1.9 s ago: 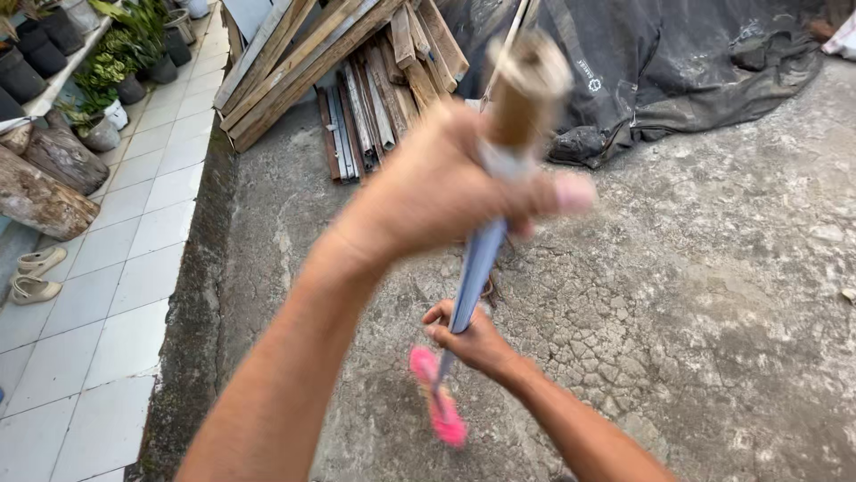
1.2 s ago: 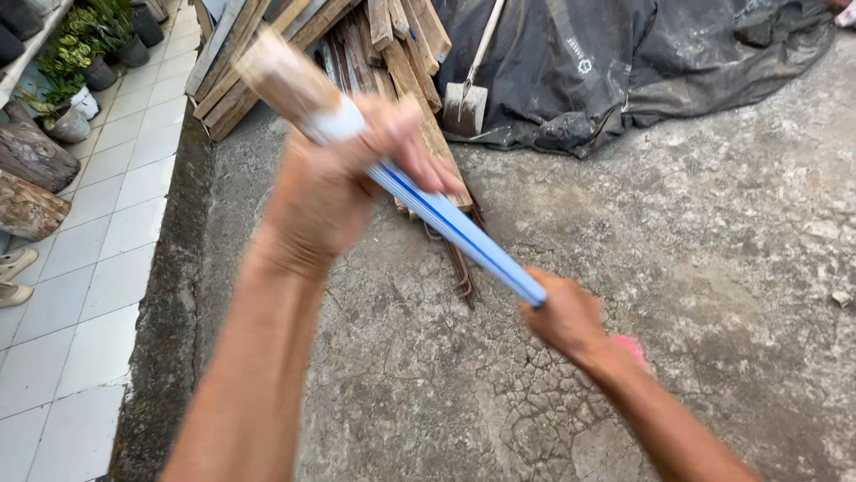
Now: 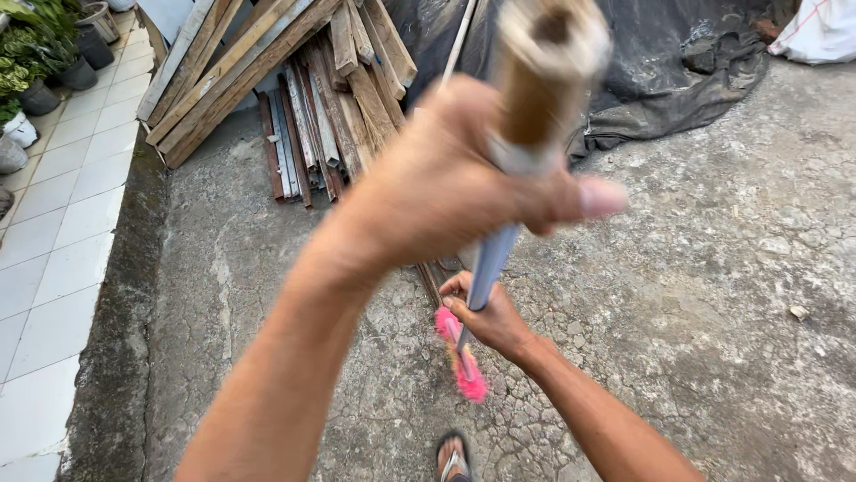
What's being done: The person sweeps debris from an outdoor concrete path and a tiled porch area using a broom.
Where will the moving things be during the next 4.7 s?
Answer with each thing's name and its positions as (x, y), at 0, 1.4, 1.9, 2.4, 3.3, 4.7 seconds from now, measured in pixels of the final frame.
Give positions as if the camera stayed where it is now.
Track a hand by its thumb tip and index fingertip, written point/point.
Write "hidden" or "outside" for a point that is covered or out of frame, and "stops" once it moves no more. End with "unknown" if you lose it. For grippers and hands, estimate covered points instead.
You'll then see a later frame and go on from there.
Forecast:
blue-handled broom with pink bristles: (480, 292) (501, 74) (551, 46) outside (559, 1) (684, 40)
left hand: (621, 201)/(574, 209) outside outside outside outside outside
right hand: (447, 303)/(444, 297) (503, 131)/(506, 132) (520, 92)/(521, 90) (550, 69)/(547, 68) (529, 71)/(524, 65) (649, 105)/(643, 103)

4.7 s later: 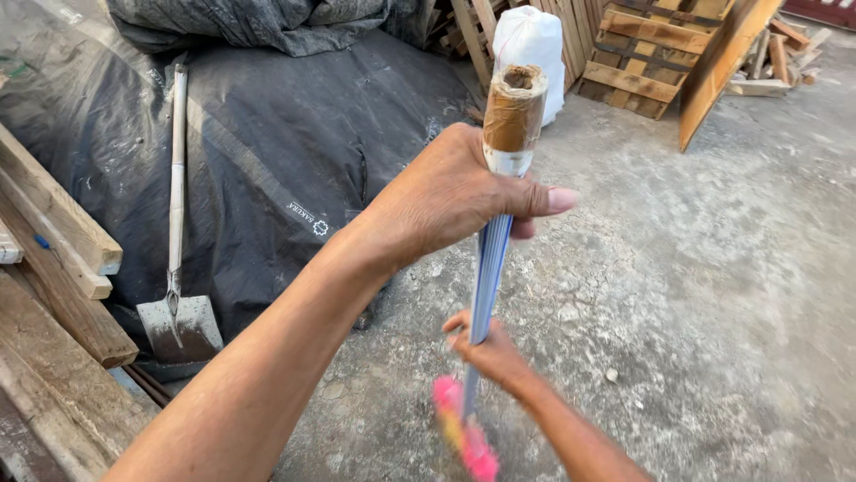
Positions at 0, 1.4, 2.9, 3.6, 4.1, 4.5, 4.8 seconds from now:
blue-handled broom with pink bristles: (480, 324) outside (455, 439) (371, 391) (401, 368) (363, 352) (230, 363)
left hand: (562, 200)/(529, 210) outside/(831, 436) (550, 420)/(508, 391) (440, 322)/(427, 278) (376, 316)/(366, 286) (279, 238)/(263, 225) (239, 292)/(235, 274)
right hand: (455, 341)/(445, 335) (504, 441)/(496, 418) (424, 421)/(418, 406) (360, 375)/(358, 364) (404, 370)/(401, 358) (380, 354)/(378, 341) (247, 356)/(253, 342)

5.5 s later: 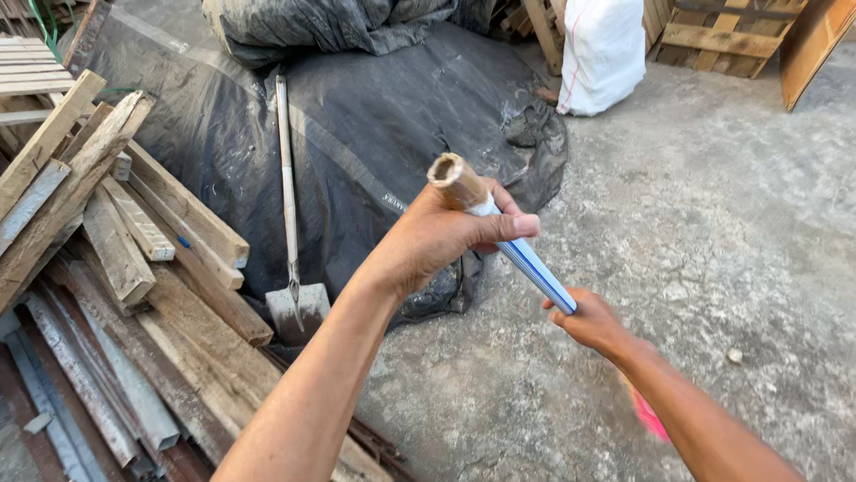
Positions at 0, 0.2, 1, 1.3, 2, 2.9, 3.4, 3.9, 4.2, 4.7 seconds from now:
blue-handled broom with pink bristles: (560, 300) (561, 257) (623, 132) (601, 130) (662, 90) (715, 108) (747, 159) (652, 98) (691, 106) outside
left hand: (540, 220)/(524, 221) (560, 89)/(537, 98) outside (749, 20)/(731, 7) outside outside outside/(829, 48) outside (759, 16)/(740, 27) outside
right hand: (551, 316)/(546, 308) (540, 283)/(532, 272) (588, 180)/(579, 176) (548, 171)/(549, 166) (617, 132)/(619, 121) (654, 165)/(644, 160) (694, 209)/(680, 205) (616, 137)/(616, 129) (665, 149)/(662, 143) (829, 198)/(842, 201)

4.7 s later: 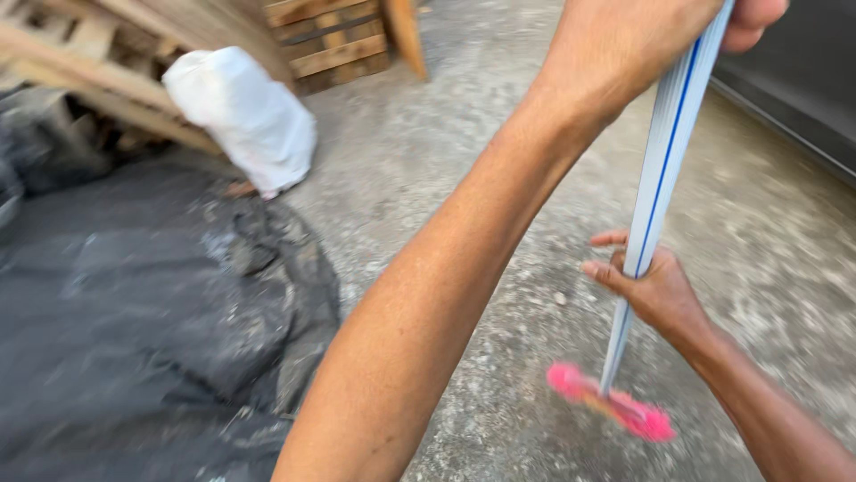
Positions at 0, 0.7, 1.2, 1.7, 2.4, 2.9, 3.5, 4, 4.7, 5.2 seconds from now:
blue-handled broom with pink bristles: (638, 257) (784, 312) outside outside outside outside outside outside outside outside
left hand: outside/(788, 21) outside outside outside outside unknown
right hand: (588, 268)/(592, 255) (685, 308)/(688, 293) outside outside outside outside outside outside outside outside

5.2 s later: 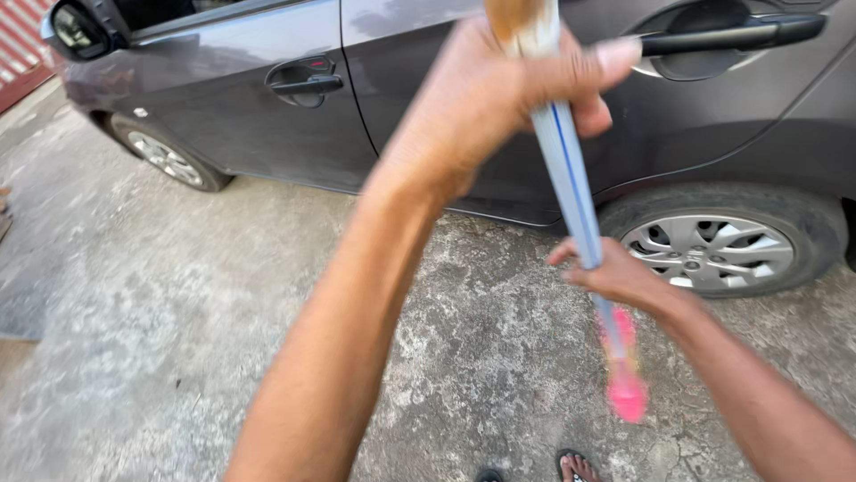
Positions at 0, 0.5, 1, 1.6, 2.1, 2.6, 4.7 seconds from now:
blue-handled broom with pink bristles: (588, 250) (518, 224) (437, 196) (241, 249) (264, 271) (227, 248) (175, 396)
left hand: (614, 64)/(582, 87) (563, 69)/(539, 86) (368, 31)/(364, 68) (162, 108)/(162, 136) (129, 151)/(149, 179) unknown
right hand: (565, 281)/(554, 266) (493, 268)/(482, 262) (441, 236)/(429, 234) (267, 287)/(259, 281) (299, 301)/(294, 301) (231, 271)/(223, 272) (207, 413)/(192, 435)

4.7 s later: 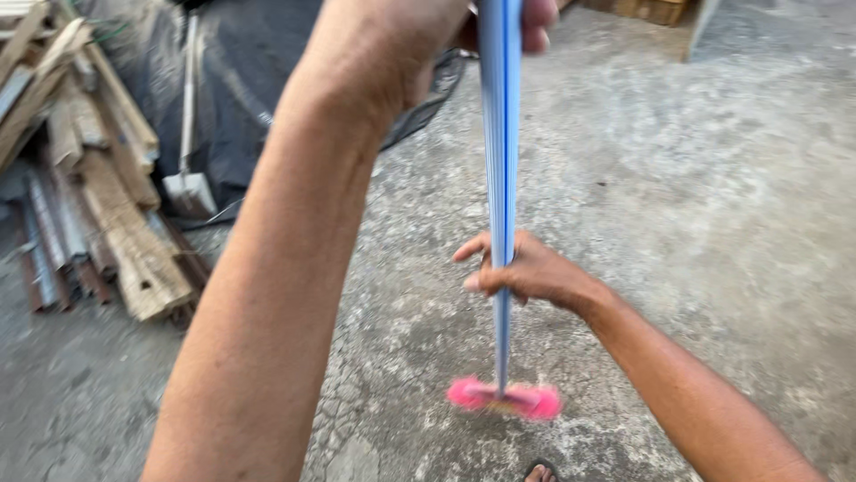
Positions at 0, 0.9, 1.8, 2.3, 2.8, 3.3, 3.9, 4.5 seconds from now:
blue-handled broom with pink bristles: (502, 252) (462, 234) (460, 197) (509, 166) (591, 183) (640, 195) (538, 128) (492, 102)
right hand: (472, 281)/(466, 263) (449, 272)/(444, 267) (434, 238)/(429, 236) (490, 197)/(485, 195) (561, 215)/(555, 212) (596, 230)/(589, 225) (509, 169)/(504, 162) (496, 140)/(497, 138)

